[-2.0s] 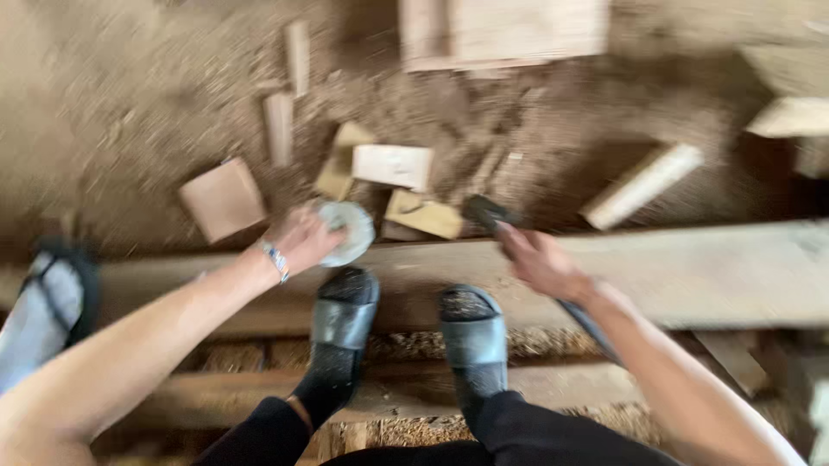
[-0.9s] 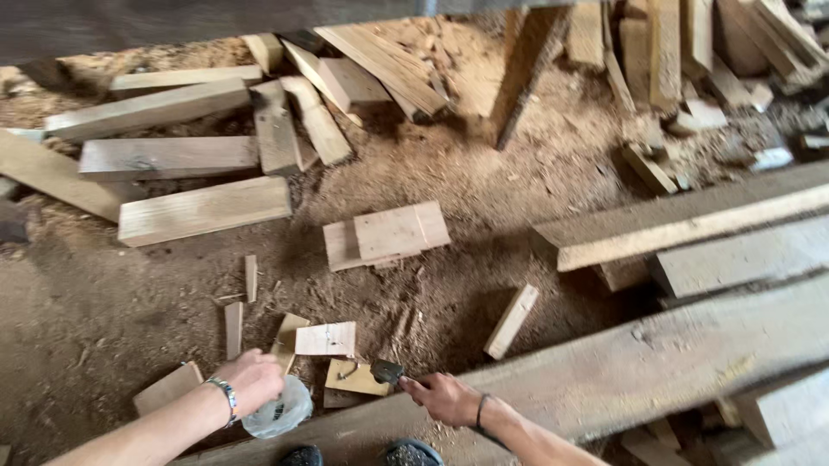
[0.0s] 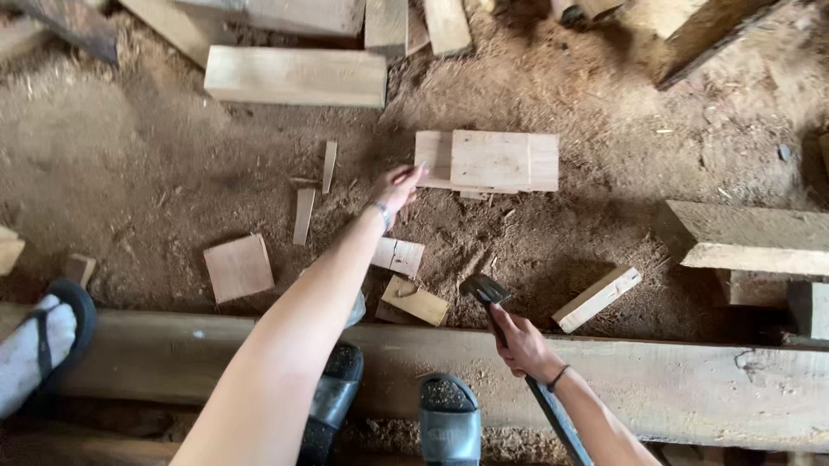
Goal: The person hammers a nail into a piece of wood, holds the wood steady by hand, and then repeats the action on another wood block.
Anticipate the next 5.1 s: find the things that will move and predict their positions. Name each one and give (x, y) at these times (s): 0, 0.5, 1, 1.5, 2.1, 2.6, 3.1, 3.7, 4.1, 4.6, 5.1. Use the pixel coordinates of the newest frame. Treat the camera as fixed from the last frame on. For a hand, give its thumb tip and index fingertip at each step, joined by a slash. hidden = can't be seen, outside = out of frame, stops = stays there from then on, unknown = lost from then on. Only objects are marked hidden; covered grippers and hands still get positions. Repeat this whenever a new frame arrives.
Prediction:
claw hammer: (521, 349) (522, 336) (529, 326) (524, 312) (526, 315) (525, 313) (523, 314) (535, 287) (532, 303) stops
nailed stack of wooden boards: (487, 162) (490, 144) (472, 160) (461, 164) (461, 164) (461, 164) (460, 159) (450, 137) (443, 122) (467, 151) (466, 157)
left hand: (423, 170)/(423, 174) (424, 160)/(422, 161) (402, 170)/(406, 172) (443, 167)/(439, 169) (461, 174)/(449, 178) (465, 177)/(459, 169) (468, 200)/(452, 175) unknown
right hand: (495, 316)/(496, 329) (493, 309)/(488, 302) (509, 296)/(499, 304) (508, 273)/(498, 295) (507, 275)/(503, 302) (503, 273)/(502, 302) (500, 278)/(497, 301) (527, 246)/(513, 276) (516, 265)/(508, 292) stops

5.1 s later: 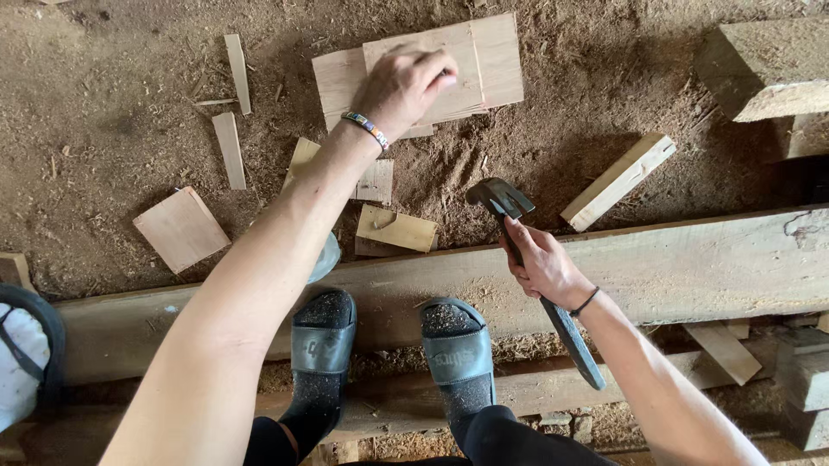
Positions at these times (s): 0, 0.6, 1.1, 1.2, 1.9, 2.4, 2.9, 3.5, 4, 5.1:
claw hammer: (536, 269) (535, 271) (536, 267) (535, 268) (533, 262) (544, 228) (523, 168) (521, 174) (519, 173) (516, 159)
small metal nail: hidden (452, 79) (465, 81) (461, 83) (466, 90) (464, 93) (453, 92) (456, 94) (458, 86) (448, 79)
left hand: (451, 73)/(449, 66) (458, 80)/(457, 67) (462, 83)/(449, 80) (461, 84)/(450, 80) (464, 96)/(455, 91) (465, 96)/(450, 95) (462, 94)/(447, 93) (462, 99)/(450, 99) (466, 93)/(453, 95) (437, 137)/(420, 42)
right hand: (514, 221)/(504, 252) (516, 221)/(508, 253) (514, 219)/(507, 254) (513, 218)/(507, 253) (513, 212)/(504, 246) (530, 173)/(513, 209) (508, 113)/(497, 155) (503, 111)/(495, 156) (505, 105)/(498, 155) (501, 97)/(499, 110)

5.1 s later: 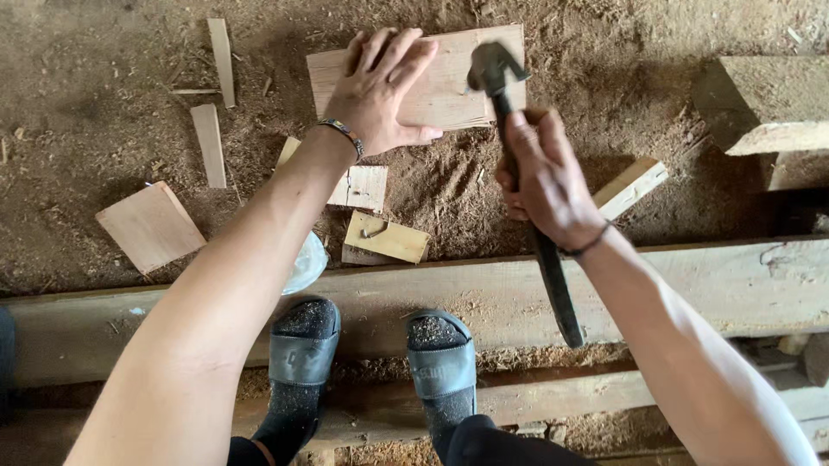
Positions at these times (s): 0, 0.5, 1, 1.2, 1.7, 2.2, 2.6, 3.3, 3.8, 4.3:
claw hammer: (526, 181) (511, 186) (516, 177) (540, 178) (534, 178) (518, 188) (652, 88) (667, 73) (571, 88) (573, 117)
left hand: (437, 144)/(429, 43) (437, 145)/(429, 49) (444, 145)/(440, 52) (445, 145)/(444, 51) (449, 140)/(442, 48) (450, 140)/(445, 48) (447, 139)/(440, 46) (452, 140)/(445, 46) (448, 155)/(442, 49) (455, 152)/(448, 45)
right hand: (519, 118)/(512, 128) (512, 133)/(503, 150) (521, 137)/(504, 155) (563, 113)/(533, 145) (543, 114)/(521, 142) (524, 145)/(519, 152) (701, 78)/(606, 112) (627, 91)/(576, 110) (596, 86)/(543, 107) (577, 75)/(545, 106)

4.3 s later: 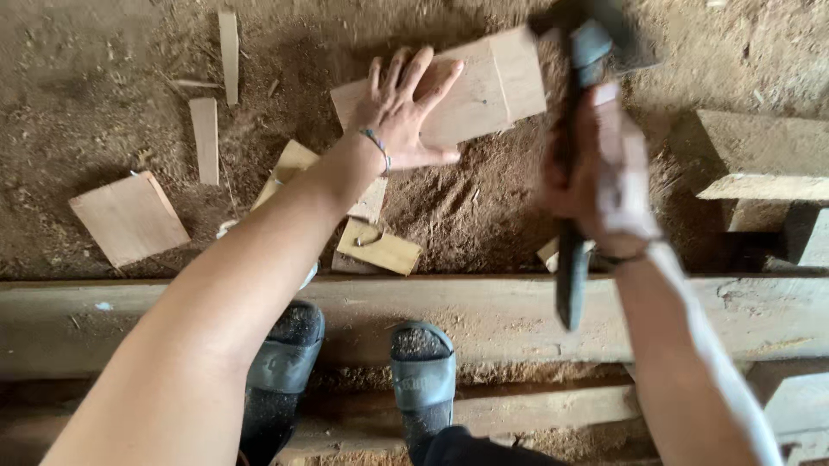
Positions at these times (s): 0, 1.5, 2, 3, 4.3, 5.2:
claw hammer: (580, 142) (533, 170) (598, 135) (547, 223) (677, 464) (630, 440)
nailed stack of wooden boards: (440, 89) (452, 84) (455, 97) (466, 82) (506, 215) (474, 237)
left hand: (457, 165)/(457, 63) (458, 166)/(465, 65) (461, 128)/(465, 64) (479, 138)/(463, 51) (476, 251)/(502, 164) (395, 194)/(479, 240)
right hand: (590, 105)/(553, 130) (534, 118)/(511, 167) (540, 123)/(517, 158) (576, 174)/(530, 211) (615, 357)/(607, 367) (605, 362)/(569, 375)

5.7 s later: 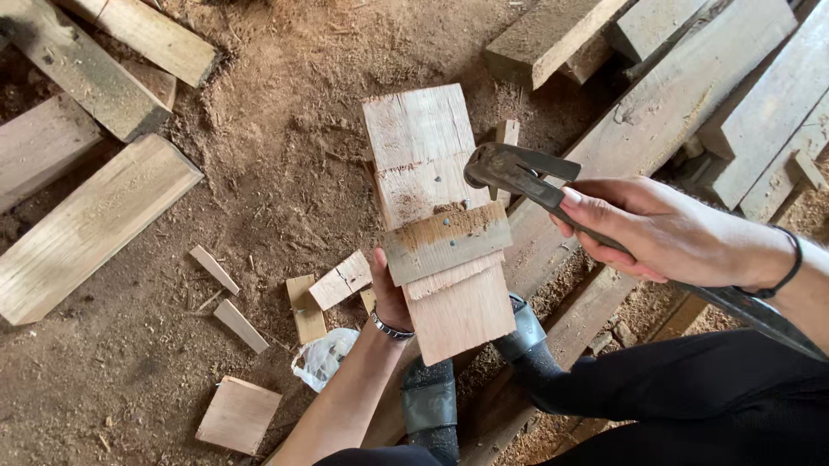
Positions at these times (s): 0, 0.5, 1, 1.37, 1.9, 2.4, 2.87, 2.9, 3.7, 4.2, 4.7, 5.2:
claw hammer: (622, 236) (628, 239) (617, 243) (615, 251) (623, 267) (567, 276) (566, 241) (566, 243) (566, 239) (564, 242) (556, 247) (553, 252)
nailed stack of wooden boards: (438, 223) (426, 221) (366, 197) (370, 202) (412, 228) (437, 231) (417, 222) (416, 223) (402, 225) (372, 217) (354, 208) (349, 205)
left hand: (372, 252)/(443, 228) (383, 283)/(435, 240) (395, 226)/(344, 172) (394, 246)/(355, 196) (372, 242)/(411, 238) (379, 243)/(429, 233) (377, 248)/(418, 230) (379, 250)/(419, 230) (361, 232)/(415, 225) (368, 228)/(356, 205) (363, 234)/(319, 186) (335, 225)/(324, 196)
right hand: (567, 200)/(570, 237) (583, 246)/(575, 247) (592, 266)/(599, 252) (580, 276)/(599, 259) (596, 296)/(607, 258) (544, 304)/(545, 269) (541, 247)/(544, 255) (540, 250)/(540, 254) (541, 247)/(526, 260) (530, 231)/(517, 244) (535, 260)/(528, 264) (529, 264)/(542, 265)

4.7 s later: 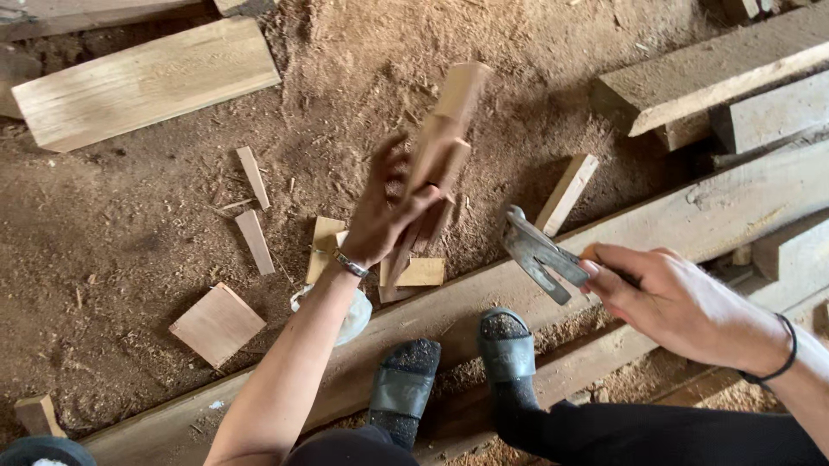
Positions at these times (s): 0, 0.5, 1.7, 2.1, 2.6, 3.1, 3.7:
claw hammer: (622, 278) (612, 283) (640, 326) (645, 344) (632, 317) (608, 305) (573, 351)
nailed stack of wooden boards: (438, 171) (425, 169) (391, 112) stops
left hand: (441, 198)/(411, 138) (410, 181)/(402, 152) (380, 98)/(377, 95) (302, 222)/(296, 212) (331, 261)/(306, 245) (328, 254)/(314, 249) (407, 385)/(397, 321)
right hand: (598, 283)/(583, 286) (587, 285)/(592, 292) (645, 344)/(619, 318) (634, 353)/(649, 347) (619, 329)/(633, 320) (599, 320)/(598, 297) (514, 377)/(525, 324)

